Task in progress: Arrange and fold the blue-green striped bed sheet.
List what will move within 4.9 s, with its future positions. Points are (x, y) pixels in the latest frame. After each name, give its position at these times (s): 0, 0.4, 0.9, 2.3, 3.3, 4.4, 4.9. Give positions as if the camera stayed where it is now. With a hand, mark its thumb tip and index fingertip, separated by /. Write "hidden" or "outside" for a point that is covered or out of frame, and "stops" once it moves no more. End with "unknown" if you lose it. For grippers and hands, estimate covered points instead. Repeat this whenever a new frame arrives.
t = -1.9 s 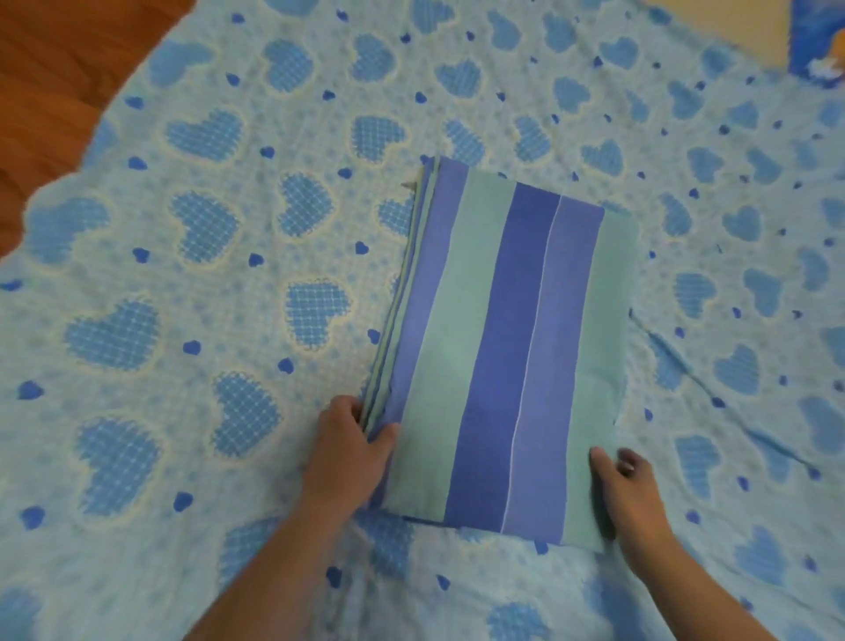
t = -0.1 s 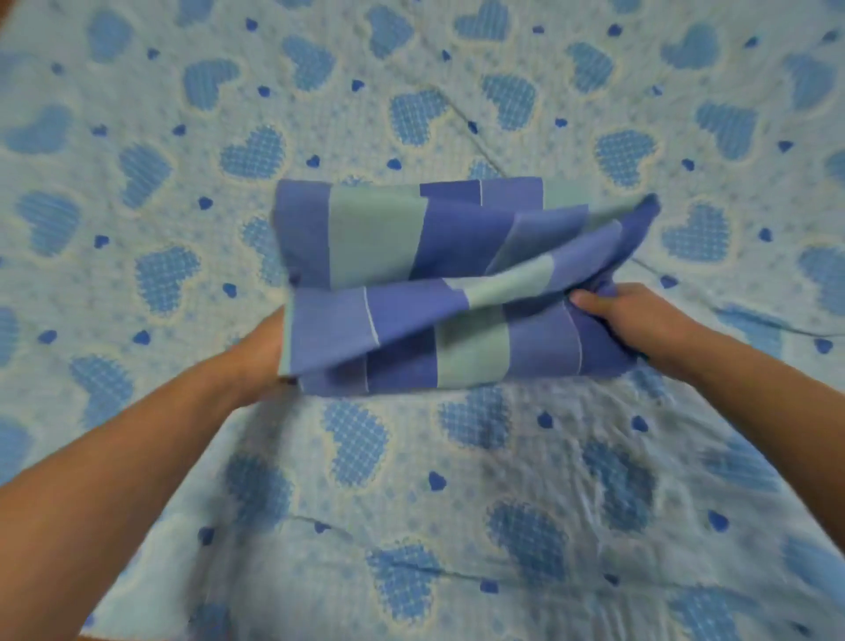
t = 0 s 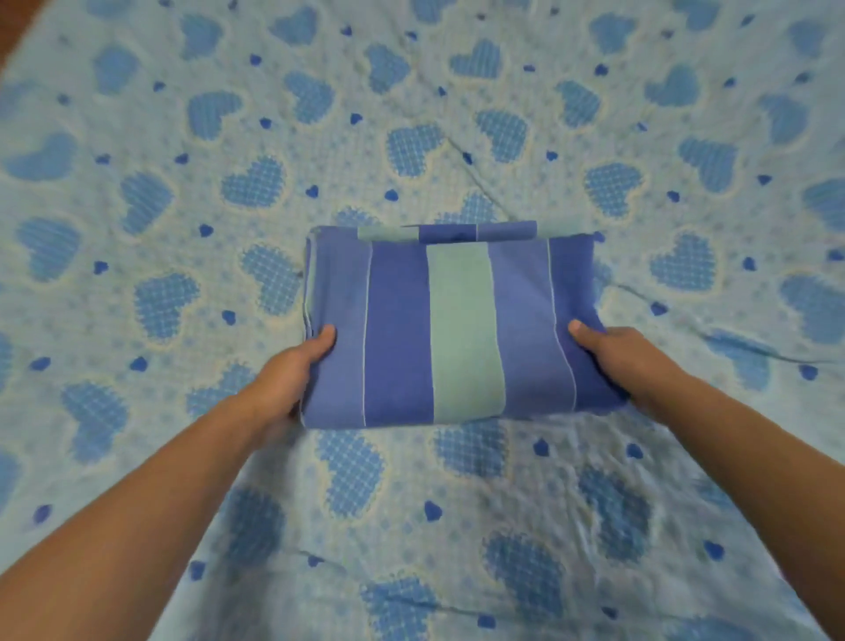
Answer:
blue-green striped bed sheet: (456, 328) (477, 403) (475, 393) outside outside outside outside
left hand: (341, 331)/(357, 348) (356, 349)/(365, 353) (450, 362)/(443, 310) unknown
right hand: (563, 322)/(563, 349) (571, 328)/(585, 341) (568, 297)/(605, 257) unknown

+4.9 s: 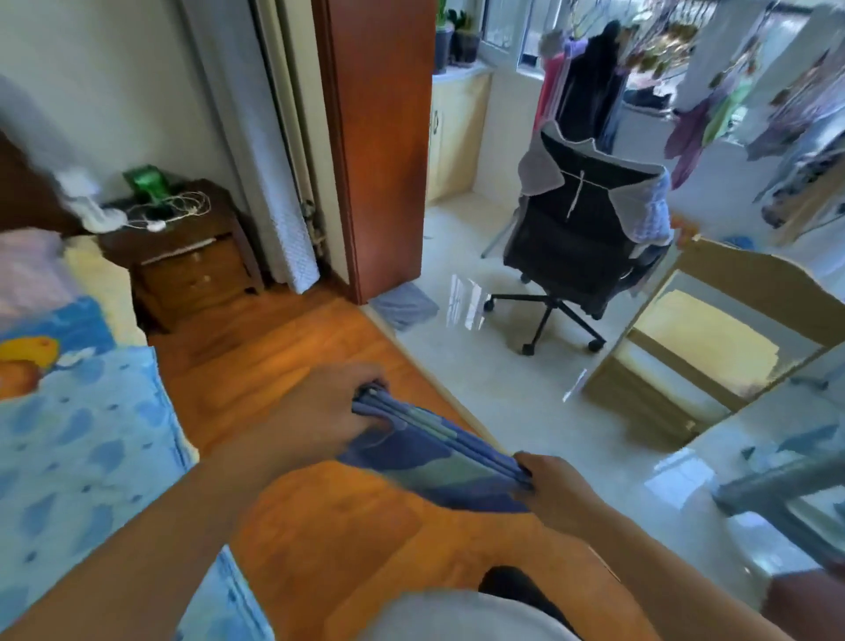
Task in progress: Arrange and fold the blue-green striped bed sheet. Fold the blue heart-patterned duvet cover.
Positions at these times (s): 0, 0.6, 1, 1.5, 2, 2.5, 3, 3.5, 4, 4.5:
blue-green striped bed sheet: (436, 460) (255, 406) (123, 377) outside stops
blue heart-patterned duvet cover: (79, 463) (79, 463) (79, 463) (79, 463) (79, 463) (79, 463) outside outside outside outside
left hand: (390, 423)/(389, 406) (103, 376)/(109, 381) outside outside (37, 439)/(42, 444) (180, 423)/(176, 436) (110, 513)/(106, 513) (221, 631)/(218, 632) (123, 610)/(128, 609) outside
right hand: (520, 486)/(528, 487) (239, 290)/(247, 284) (66, 252)/(74, 244) (33, 299)/(9, 300) (116, 325)/(120, 329) (102, 367)/(111, 361) (9, 473)/outside (185, 604)/(195, 586) outside outside

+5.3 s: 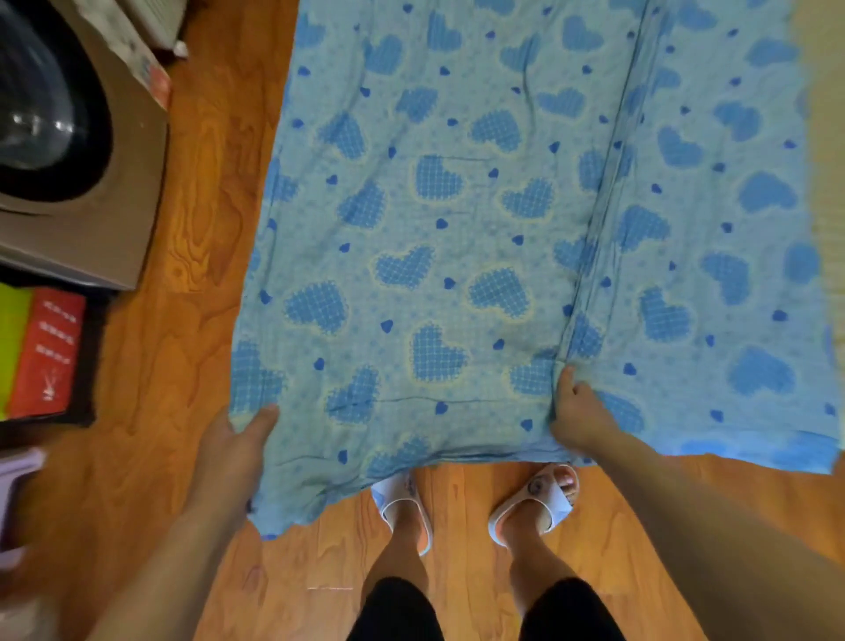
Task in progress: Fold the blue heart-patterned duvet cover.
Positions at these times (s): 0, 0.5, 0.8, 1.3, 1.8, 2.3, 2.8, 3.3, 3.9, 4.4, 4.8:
blue heart-patterned duvet cover: (515, 225) (659, 177) (691, 212) (722, 231) (701, 252) (642, 272) (651, 96) outside outside outside (548, 116)
left hand: (273, 406)/(275, 404) (800, 374)/(804, 308) (776, 417)/(758, 387) (605, 411)/(568, 400) (326, 426)/(299, 414) (256, 428)/(256, 427) (294, 337)/(287, 350) (541, 35)/(546, 97) (336, 48)/(342, 47) outside (210, 73)/(210, 86)
right hand: (554, 416)/(574, 367) (765, 357)/(729, 351) (752, 374)/(739, 365) (744, 447)/(735, 454) (565, 429)/(530, 437) (573, 420)/(549, 416) (604, 393)/(598, 381) (514, 275)/(535, 313) (309, 326)/(328, 322) unknown

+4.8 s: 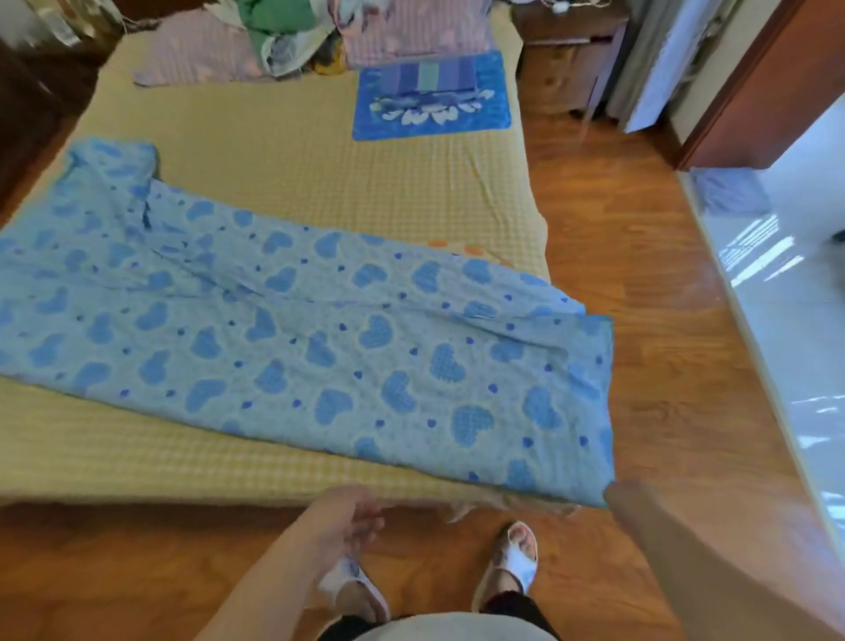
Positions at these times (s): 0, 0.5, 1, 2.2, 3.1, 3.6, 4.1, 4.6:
blue heart-patterned duvet cover: (291, 330) (291, 330) (291, 330) (187, 301) (190, 309) (149, 303) (105, 295) (115, 307)
left hand: (373, 499)/(377, 504) (34, 450)/(48, 450) outside outside (48, 319)/(36, 272) outside outside outside

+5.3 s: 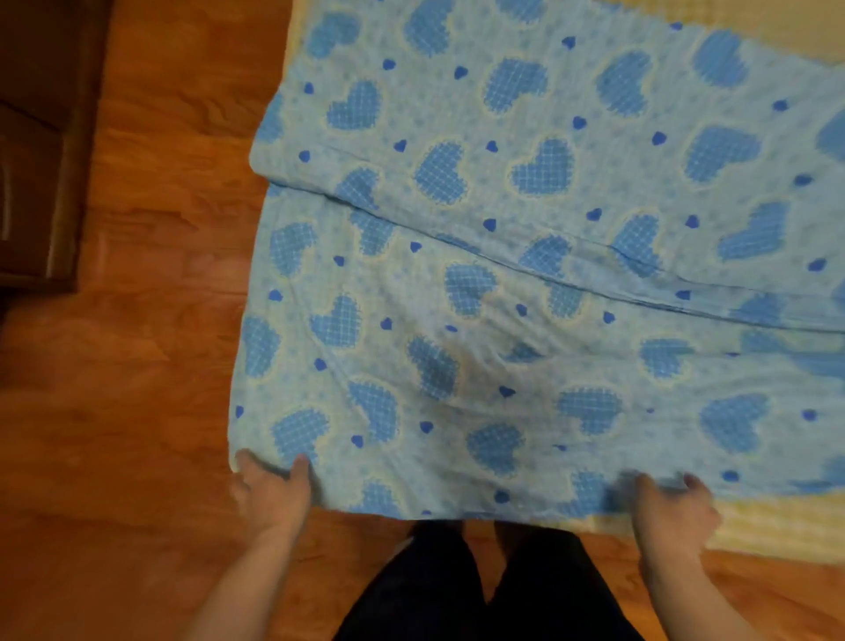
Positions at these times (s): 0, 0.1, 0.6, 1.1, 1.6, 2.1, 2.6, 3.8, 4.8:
blue heart-patterned duvet cover: (541, 271) (528, 285) (523, 293) (509, 241) (543, 151) (459, 187) (459, 187) (431, 133) (516, 153)
left hand: (302, 459)/(255, 455) (296, 459)/(281, 472) (303, 440)/(260, 440) (240, 380)/(241, 380) (359, 229)/(350, 207) (245, 426)/(230, 413) (241, 491)/(174, 473) (299, 131)/(267, 127) (324, 165)/(317, 171)
right hand: (639, 476)/(658, 481) (624, 473)/(642, 479) (585, 450)/(569, 449) (607, 338)/(598, 340) (528, 248)/(527, 229) (447, 350)/(456, 298) (487, 301)/(487, 255) (451, 122)/(472, 77) (454, 211)/(467, 164)

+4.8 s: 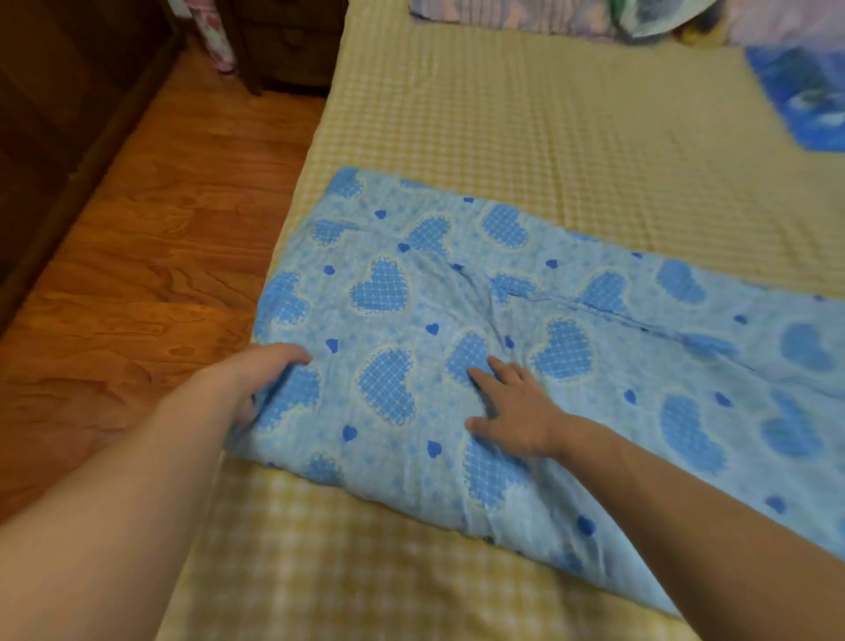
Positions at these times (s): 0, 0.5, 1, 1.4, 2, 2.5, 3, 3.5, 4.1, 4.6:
blue heart-patterned duvet cover: (554, 377) outside outside outside outside outside outside (821, 526) (727, 494) outside
left hand: (316, 364)/(303, 367) outside/(821, 390) outside outside outside/(835, 605) outside (779, 440)/(719, 435) (395, 462)/(323, 437) (742, 611)/(717, 545) outside
right hand: (465, 418)/(472, 363) outside outside outside outside outside outside (669, 550)/(682, 489) outside outside

